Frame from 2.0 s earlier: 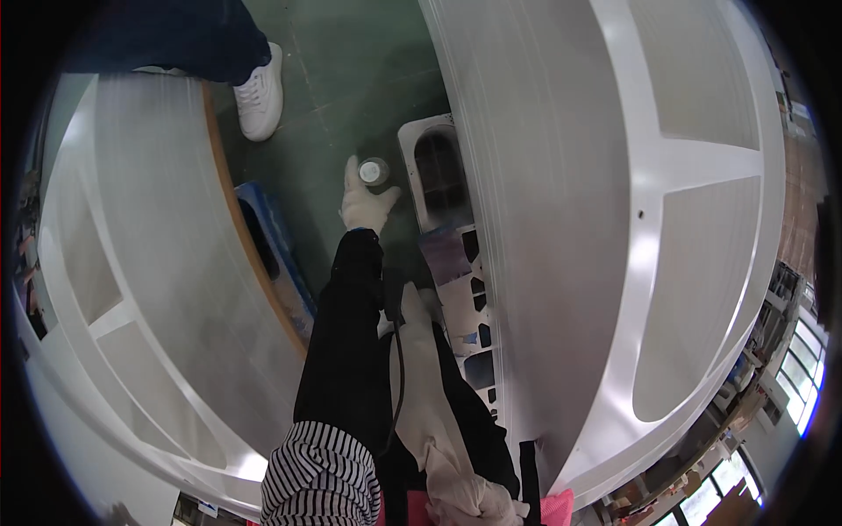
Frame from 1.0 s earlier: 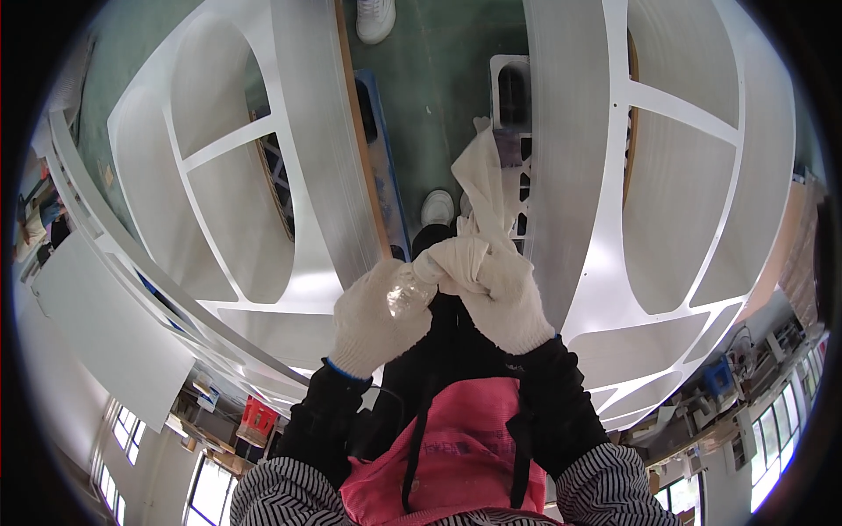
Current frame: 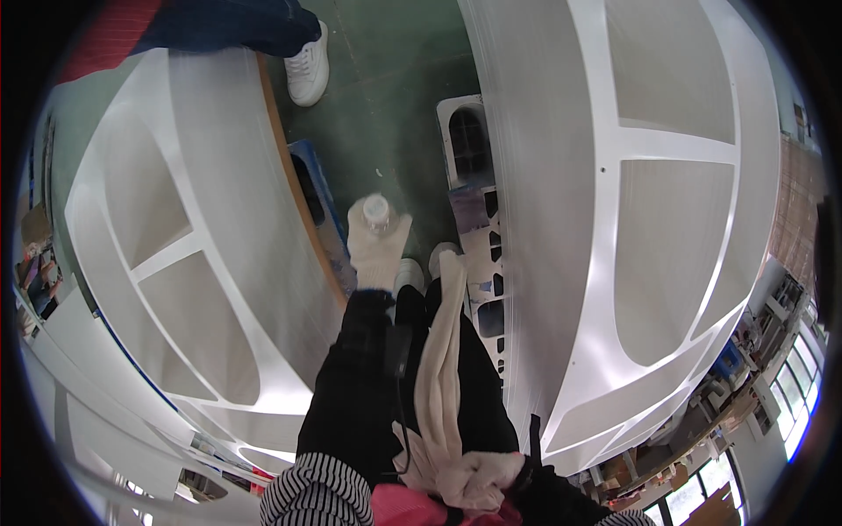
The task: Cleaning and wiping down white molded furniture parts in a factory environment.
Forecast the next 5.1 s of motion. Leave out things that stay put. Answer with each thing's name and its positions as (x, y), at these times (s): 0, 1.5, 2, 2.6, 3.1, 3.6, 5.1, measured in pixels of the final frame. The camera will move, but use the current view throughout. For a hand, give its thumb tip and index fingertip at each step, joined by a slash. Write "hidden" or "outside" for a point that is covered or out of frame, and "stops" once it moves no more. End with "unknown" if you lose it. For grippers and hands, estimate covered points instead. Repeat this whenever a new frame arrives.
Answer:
small clear plastic bottle with white cap: (379, 214) (439, 159) (439, 159) (439, 159) (439, 159) hidden hidden
left hand: (404, 217)/(376, 199) outside unknown

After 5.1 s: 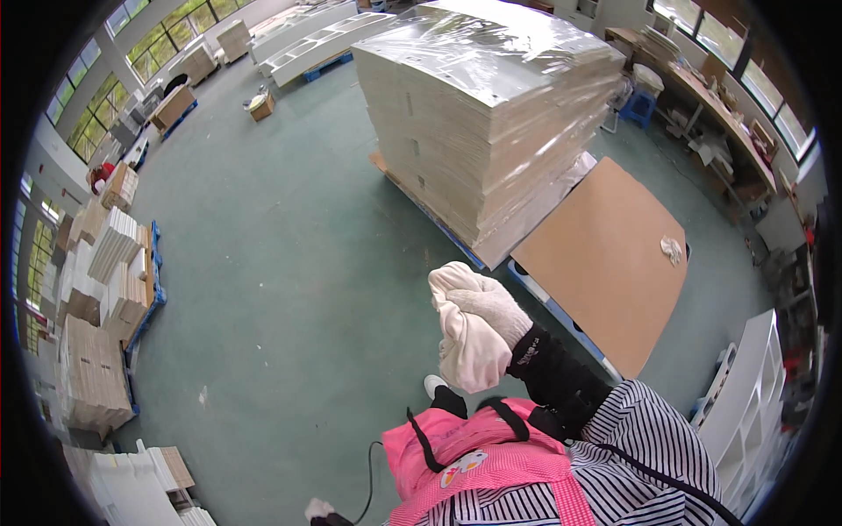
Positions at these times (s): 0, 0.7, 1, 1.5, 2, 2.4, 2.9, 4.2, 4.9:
off-white wiping cloth: (463, 335) (271, 124) (250, 108) (227, 89) (210, 81) (214, 71) (230, 58) (264, 49) (265, 49)
white frame panel with arched cutouts: hidden (306, 23) (306, 23) (306, 23) (306, 23) (306, 23) (306, 23) (294, 45) (293, 47)
left hand: (318, 462)/(318, 465) (246, 304)/(244, 308) (222, 212)/(219, 215) (204, 163)/(204, 166) (196, 122)/(197, 124) (198, 114)/(197, 117) (207, 92)/(207, 94) (267, 45)/(266, 47) (266, 46)/(266, 47)
right hand: (445, 297)/(445, 293) (264, 120)/(263, 122) (244, 105)/(246, 107) (224, 89)/(224, 90) (207, 81)/(207, 83) (215, 69)/(216, 69) (232, 56)/(232, 56) (263, 50)/(264, 49) (263, 51)/(264, 49)

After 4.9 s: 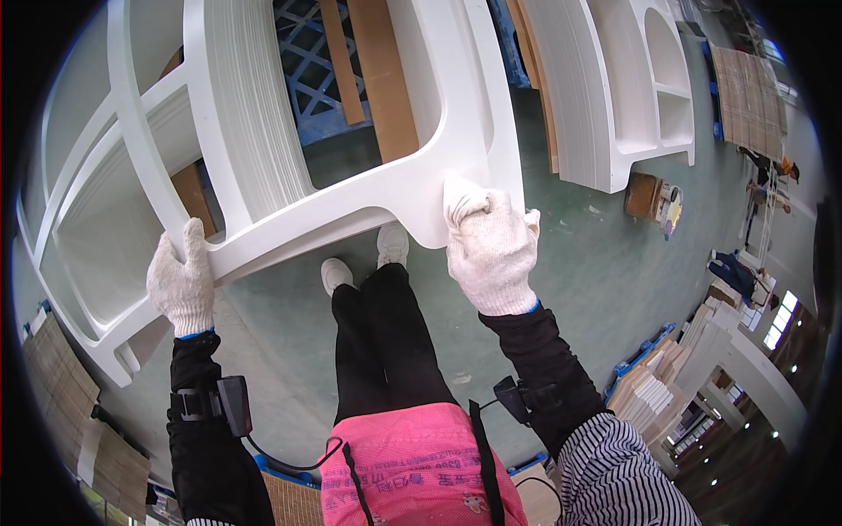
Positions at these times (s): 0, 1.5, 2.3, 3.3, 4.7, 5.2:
off-white wiping cloth: (463, 200) (459, 200) (459, 206) (465, 212) stops
white frame panel with arched cutouts: (217, 53) (217, 72) (222, 71) (226, 77) stops
left hand: (196, 222)/(173, 234) (203, 224)/(178, 236) (202, 219)/(186, 229) (205, 223)/(193, 232) stops
right hand: (458, 226)/(461, 213) (469, 229)/(475, 212) (472, 229)/(472, 210) (473, 242)/(475, 224) (474, 250)/(474, 226) (472, 249)/(471, 227)

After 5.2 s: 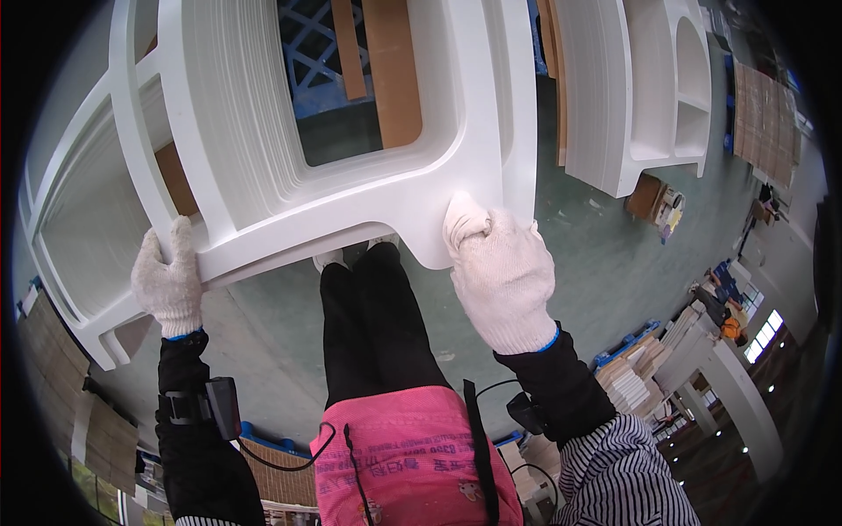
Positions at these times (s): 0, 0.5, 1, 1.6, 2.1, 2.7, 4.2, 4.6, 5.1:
off-white wiping cloth: (463, 221) (471, 242) (461, 265) (499, 302) (502, 357) (445, 157) (148, 276) (243, 63) outside
white frame panel with arched cutouts: (210, 53) (207, 47) (194, 15) (189, 26) outside outside (176, 2) outside outside
left hand: (184, 219)/(172, 225) (186, 215)/(175, 220) (189, 214)/(177, 218) (192, 209)/(178, 215) (195, 218)/(179, 226) (202, 220)/(186, 232) (104, 333)/(80, 325) (75, 290)/(78, 299) (84, 306)/(83, 316)
right hand: (472, 257)/(474, 234) (478, 272)/(477, 248) (472, 206)/(490, 200) (519, 199)/(536, 184) (492, 307)/(494, 293) (444, 172)/(476, 131) (156, 313)/(149, 298) (214, 97)/(225, 48) outside

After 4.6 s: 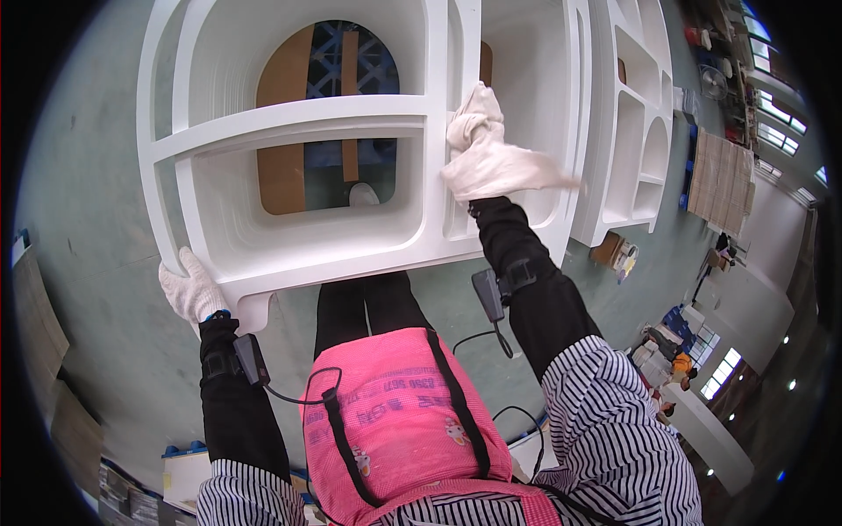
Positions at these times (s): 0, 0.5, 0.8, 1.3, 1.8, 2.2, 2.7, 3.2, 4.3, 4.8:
off-white wiping cloth: (489, 155) (508, 25) (454, 16) (406, 59) (235, 146) (264, 140) (408, 277) (443, 421) (505, 375) (612, 321)
white frame panel with arched cutouts: (434, 59) (435, 3) (418, 2) outside outside outside outside outside outside hidden
left hand: (183, 248)/(168, 262) (178, 270)/(162, 282) (183, 265)/(168, 276) (190, 259)/(172, 269) (199, 260)/(177, 267) (198, 259)/(173, 267) (365, 264)/(360, 243) (345, 255)/(335, 237) (454, 357)/(448, 332) (583, 350)/(576, 332)
right hand: (461, 160)/(473, 136) (483, 57)/(491, 27) (461, 66)/(477, 57) (416, 89)/(414, 69) (217, 203)/(210, 189) (294, 145)/(294, 136) (460, 406)/(466, 401) (456, 417)/(447, 414) (494, 392)/(498, 375) (598, 331)/(607, 302)

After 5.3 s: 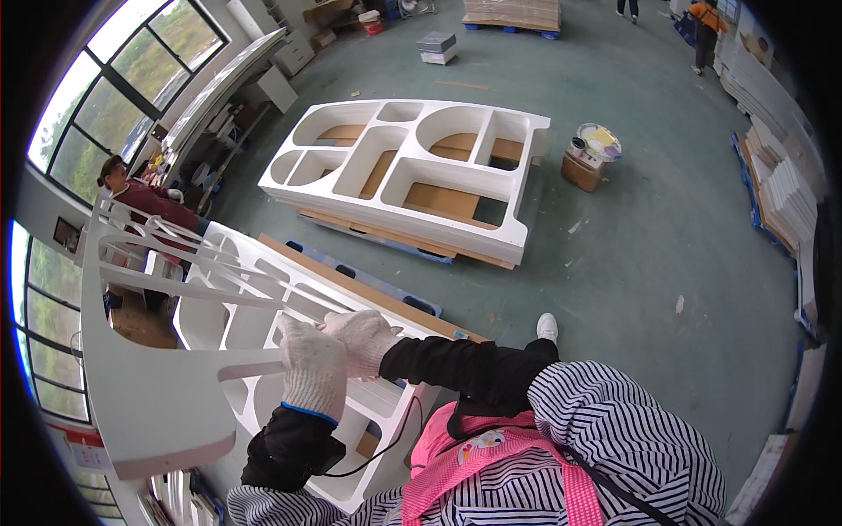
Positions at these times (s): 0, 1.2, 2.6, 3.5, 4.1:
off-white wiping cloth: hidden (588, 144) (524, 84) (473, 102) (494, 98)
white frame panel with arched cutouts: (191, 283) (405, 105) (418, 134) (409, 146) (409, 146)
left hand: (333, 342)/(332, 335) (519, 174)/(505, 178) (510, 163)/(503, 168) (453, 181)/(440, 187) (455, 177)/(442, 182)
right hand: (335, 355)/(334, 345) (596, 141)/(589, 143) (528, 66)/(524, 70) (462, 93)/(464, 93) (482, 90)/(481, 94)

